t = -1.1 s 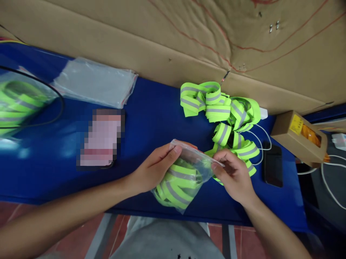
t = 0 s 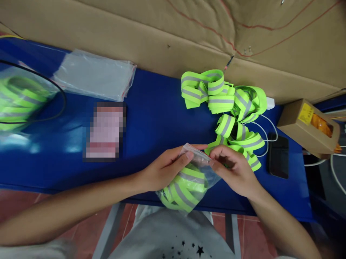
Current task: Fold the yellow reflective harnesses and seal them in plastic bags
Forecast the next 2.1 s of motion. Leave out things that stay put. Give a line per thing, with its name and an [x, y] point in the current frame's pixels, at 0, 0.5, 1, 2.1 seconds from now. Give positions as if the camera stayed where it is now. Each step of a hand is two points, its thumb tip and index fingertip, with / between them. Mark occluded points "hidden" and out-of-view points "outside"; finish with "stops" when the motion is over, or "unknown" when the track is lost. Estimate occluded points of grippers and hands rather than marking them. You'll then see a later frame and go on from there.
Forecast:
clear zip bag with folded yellow harness: [187, 183] [185, 186] [185, 195] [184, 187]
left hand: [196, 153]/[209, 150] [193, 151]/[195, 156] [197, 158]/[194, 160] [102, 137]/[87, 109]
right hand: [209, 161]/[210, 162] [207, 160]/[207, 161] [202, 163]/[203, 161] [200, 161]/[198, 161]

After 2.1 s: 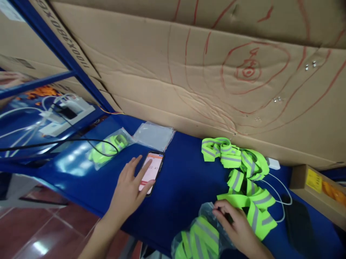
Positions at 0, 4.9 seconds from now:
clear zip bag with folded yellow harness: [200, 237] [117, 158]
left hand: [151, 177]/[151, 159] [107, 169]/[99, 165]

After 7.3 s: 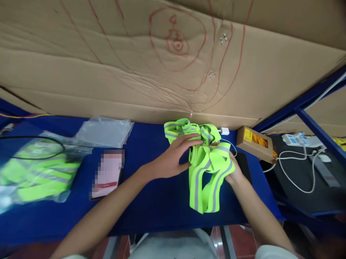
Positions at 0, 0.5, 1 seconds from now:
yellow reflective harness with black buckle: [209, 169] [199, 163] [184, 158]
left hand: [189, 160]/[199, 144] [183, 140]/[188, 133] [183, 140]/[188, 124]
right hand: [216, 151]/[213, 145] [213, 161]/[209, 160] [198, 144]/[195, 122]

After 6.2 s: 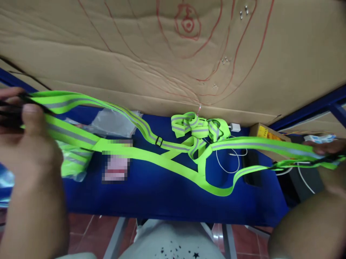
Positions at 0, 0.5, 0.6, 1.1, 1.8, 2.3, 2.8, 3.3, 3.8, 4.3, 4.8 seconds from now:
yellow reflective harness with black buckle: hidden [176, 161] [176, 162] [188, 164] [190, 161] [190, 160] [203, 158] [195, 148] [197, 152] [192, 151] [200, 141]

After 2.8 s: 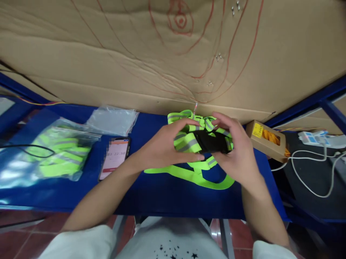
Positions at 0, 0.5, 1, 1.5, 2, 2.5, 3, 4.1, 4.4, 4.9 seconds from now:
yellow reflective harness with black buckle: [197, 154] [190, 144] [191, 148] [186, 147] [194, 137] [191, 147] [197, 149] [200, 144] [191, 150] [192, 141]
left hand: [202, 160]/[200, 126] [197, 134]/[182, 116] [197, 153]/[202, 142] [190, 148]/[192, 145] [198, 135]/[199, 113] [202, 137]/[201, 127] [209, 165]/[216, 162] [206, 157]/[214, 147] [194, 154]/[211, 140] [196, 139]/[206, 128]
right hand: [214, 147]/[212, 114] [205, 147]/[197, 113] [213, 141]/[202, 106] [203, 148]/[197, 146] [204, 128]/[202, 120] [195, 139]/[198, 112] [220, 152]/[206, 138] [215, 156]/[210, 137] [210, 153]/[192, 149] [195, 149]/[183, 122]

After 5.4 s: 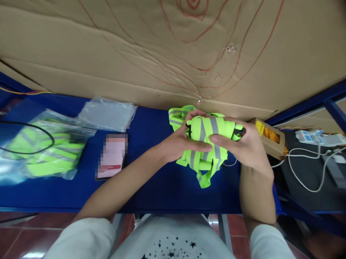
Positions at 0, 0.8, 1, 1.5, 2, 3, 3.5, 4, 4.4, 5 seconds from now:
yellow reflective harness with black buckle: [208, 144] [210, 138] [216, 128] [221, 126] [213, 145] [208, 138] [204, 135] [215, 135] [210, 141] [208, 133]
left hand: [214, 153]/[214, 118] [217, 159]/[219, 146] [226, 156]/[220, 138] [217, 145]/[210, 146] [219, 152]/[220, 145] [215, 152]/[213, 131] [210, 150]/[210, 141] [219, 153]/[221, 142] [205, 154]/[217, 138] [204, 153]/[201, 116]
right hand: [207, 142]/[207, 123] [208, 145]/[210, 124] [219, 128]/[222, 119] [232, 125]/[234, 110] [231, 145]/[225, 130] [208, 142]/[207, 115] [205, 140]/[204, 121] [212, 128]/[220, 108] [218, 141]/[207, 136] [208, 143]/[209, 105]

